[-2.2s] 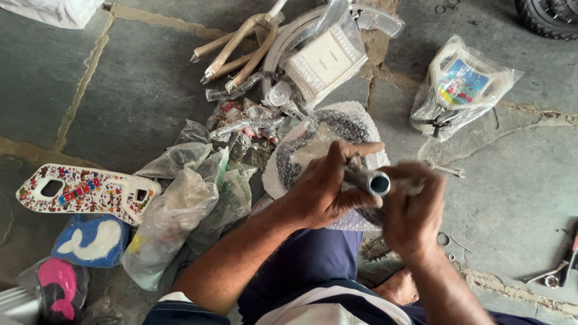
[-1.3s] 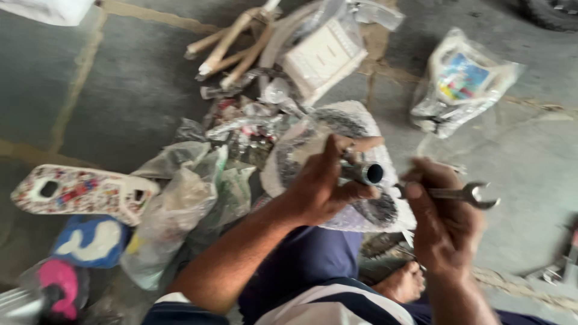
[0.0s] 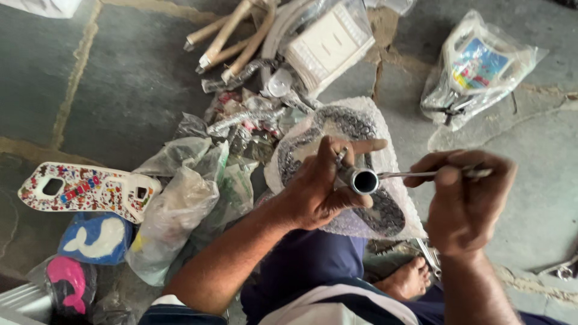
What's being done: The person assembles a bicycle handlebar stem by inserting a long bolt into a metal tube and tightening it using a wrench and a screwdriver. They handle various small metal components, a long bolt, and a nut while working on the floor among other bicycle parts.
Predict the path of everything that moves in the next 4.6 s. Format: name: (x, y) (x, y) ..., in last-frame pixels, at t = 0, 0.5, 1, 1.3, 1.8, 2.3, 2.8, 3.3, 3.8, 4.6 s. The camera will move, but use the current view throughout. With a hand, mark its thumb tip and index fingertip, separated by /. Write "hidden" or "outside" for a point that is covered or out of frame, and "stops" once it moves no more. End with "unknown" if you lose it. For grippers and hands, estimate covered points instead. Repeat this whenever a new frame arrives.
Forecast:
bubble-wrapped bicycle saddle with metal post: (341, 167) (340, 162) (339, 166) (335, 161) (338, 159) (327, 157) (341, 176) (346, 177) (383, 197) (443, 219)
silver open-ended wrench: (432, 173) (399, 155) (400, 153) (401, 205) (397, 207) (395, 161) (514, 206) (390, 224) hidden hidden
left hand: (369, 204)/(354, 134) (378, 218)/(335, 129) (366, 218)/(326, 135) (366, 204)/(359, 142) (356, 178)/(365, 134) (353, 196)/(355, 184) (344, 179)/(337, 171) (331, 165)/(329, 160) (339, 188)/(343, 181) (304, 196)/(305, 198)
right hand: (445, 170)/(456, 161) (401, 143)/(411, 133) (422, 121)/(420, 115) (391, 198)/(397, 189) (386, 189)/(400, 184) (386, 161)/(390, 145) (533, 193)/(544, 173) (394, 216)/(411, 201) (415, 245)/(444, 226) (447, 217)/(451, 208)

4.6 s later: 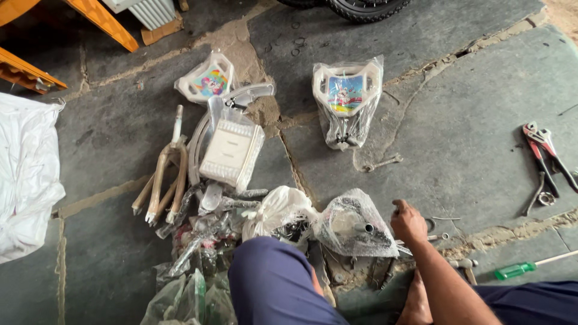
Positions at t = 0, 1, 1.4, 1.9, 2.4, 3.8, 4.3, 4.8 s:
plastic-wrapped white backrest with blue picture and black clamp: (347, 99) (341, 163) (364, 291) (349, 300) (349, 282) (345, 270) (339, 269) (341, 264)
long silver bolt: hidden (346, 149) (354, 243) (383, 280) (373, 276) (366, 270) stops
left hand: (272, 271)/(275, 272) (191, 232)/(192, 225) (363, 282)/(350, 224) outside/(392, 247) (384, 318)/(381, 245) (374, 288)/(358, 274) (370, 294)/(360, 289) (371, 292)/(359, 289)
right hand: (395, 211)/(394, 200) (351, 161)/(352, 155) (353, 252)/(349, 252) (397, 279)/(378, 253) (379, 279)/(355, 255) (372, 260)/(371, 231) (381, 270)/(363, 243) (382, 271)/(361, 243)

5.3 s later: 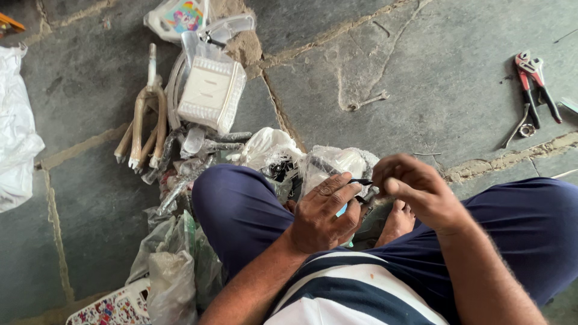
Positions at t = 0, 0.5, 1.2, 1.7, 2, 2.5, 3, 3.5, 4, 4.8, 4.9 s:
plastic-wrapped white backrest with blue picture and black clamp: (334, 185) (337, 183) (340, 184) (348, 188) (351, 187) (351, 188) (346, 185) (350, 189) stops
long silver bolt: (370, 191) (374, 191) (377, 188) (378, 186) (393, 184) (396, 172) (399, 159) (378, 173) (381, 172) stops
left hand: (368, 209)/(356, 203) (367, 208)/(358, 202) (372, 207)/(365, 201) (366, 196)/(370, 165) (375, 199)/(374, 164) (392, 210)/(384, 175) (393, 216)/(380, 179) (392, 210)/(373, 178) (393, 208)/(376, 175) stops
right hand: (386, 188)/(377, 174) (390, 190)/(382, 177) (382, 186)/(377, 186) (380, 193)/(379, 176) (382, 202)/(392, 182) (444, 195)/(443, 180) (397, 166)/(395, 156) (381, 174)/(381, 177) (387, 171)/(385, 172) (391, 171)/(387, 169) (392, 171)/(389, 169)

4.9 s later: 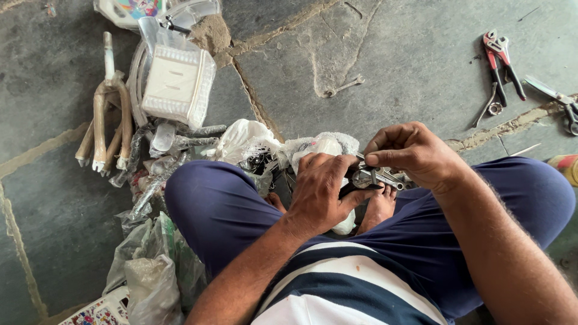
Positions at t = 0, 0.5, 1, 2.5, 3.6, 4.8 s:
plastic-wrapped white backrest with blue picture and black clamp: (332, 179) (333, 179) (332, 179) (333, 187) (332, 187) (333, 192)
left hand: (376, 196)/(358, 163) (376, 196)/(358, 161) (373, 191)/(362, 149) (358, 177)/(346, 141) (359, 178)/(347, 142) (358, 181)/(351, 149)
right hand: (372, 157)/(368, 155) (369, 154)/(367, 156) (381, 153)/(371, 153) (363, 173)/(374, 166) (367, 174)/(374, 168) (366, 173)/(372, 180)

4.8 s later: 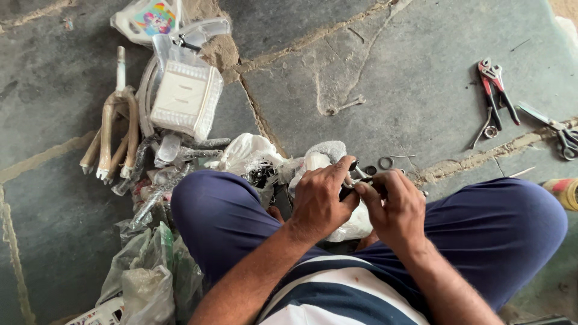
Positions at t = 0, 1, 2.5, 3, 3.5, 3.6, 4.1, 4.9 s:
bubble-wrapped bicycle saddle with metal post: (331, 151) (319, 177) (353, 164) (244, 191) (272, 182) (278, 180) (312, 169) (306, 196)
plastic-wrapped white backrest with blue picture and black clamp: (334, 199) (208, 155) (277, 191) (338, 168) (315, 170) (309, 170) (276, 172) (325, 145)
long silver bolt: (360, 173) (178, 189) (299, 172) hidden hidden hidden hidden (270, 186)
left hand: (358, 188)/(352, 158) (203, 195)/(158, 165) (310, 194)/(294, 156) (363, 177)/(349, 144) (371, 174)/(370, 165) (363, 175)/(359, 162) (270, 178)/(266, 159) (290, 208)/(274, 170)
right hand: (366, 181)/(371, 189) (342, 189)/(341, 181) (368, 148)/(375, 130) (279, 186)/(278, 165) (223, 229)/(226, 212) (227, 229)/(230, 212) (357, 161)/(351, 138) (375, 215)/(368, 175)

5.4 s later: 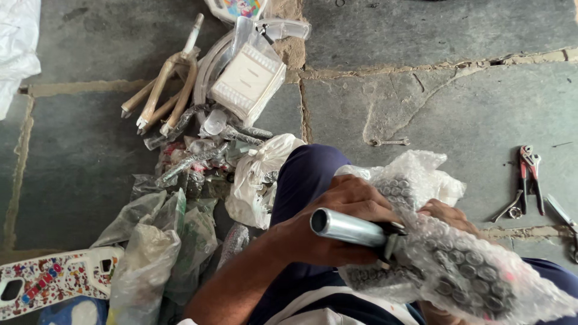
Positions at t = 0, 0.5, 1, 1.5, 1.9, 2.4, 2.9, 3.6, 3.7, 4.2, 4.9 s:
bubble-wrapped bicycle saddle with metal post: (443, 262) (436, 230) (396, 198) (386, 182) (387, 175) (392, 183) (386, 178) stops
silver open-ended wrench: hidden hidden hidden (434, 204) (380, 206) (441, 175) (449, 207) (426, 187) (422, 187) (441, 180) (417, 174)
plastic-wrapped white backrest with blue picture and black clamp: (406, 190) (392, 184) (373, 231) (407, 230) (404, 222) (355, 169) (345, 167) (339, 170) (339, 170) (343, 167) (351, 169)
long silver bolt: (390, 248) (402, 224) hidden hidden hidden hidden hidden hidden hidden hidden hidden
left hand: (383, 263)/(392, 225) (381, 240)/(392, 216) (387, 198)/(383, 186) (373, 185)/(364, 177) (378, 181)/(368, 170) (387, 190)/(380, 179) stops
right hand: (451, 250)/(450, 216) (447, 223)/(442, 199) (394, 208)/(405, 194) (458, 170)/(460, 167) (386, 212)/(381, 209) (435, 175)/(444, 168) (448, 206)/(442, 202) (424, 183)/(447, 170) (419, 181)/(438, 168) (458, 169)/(468, 157) (435, 161)/(436, 152)

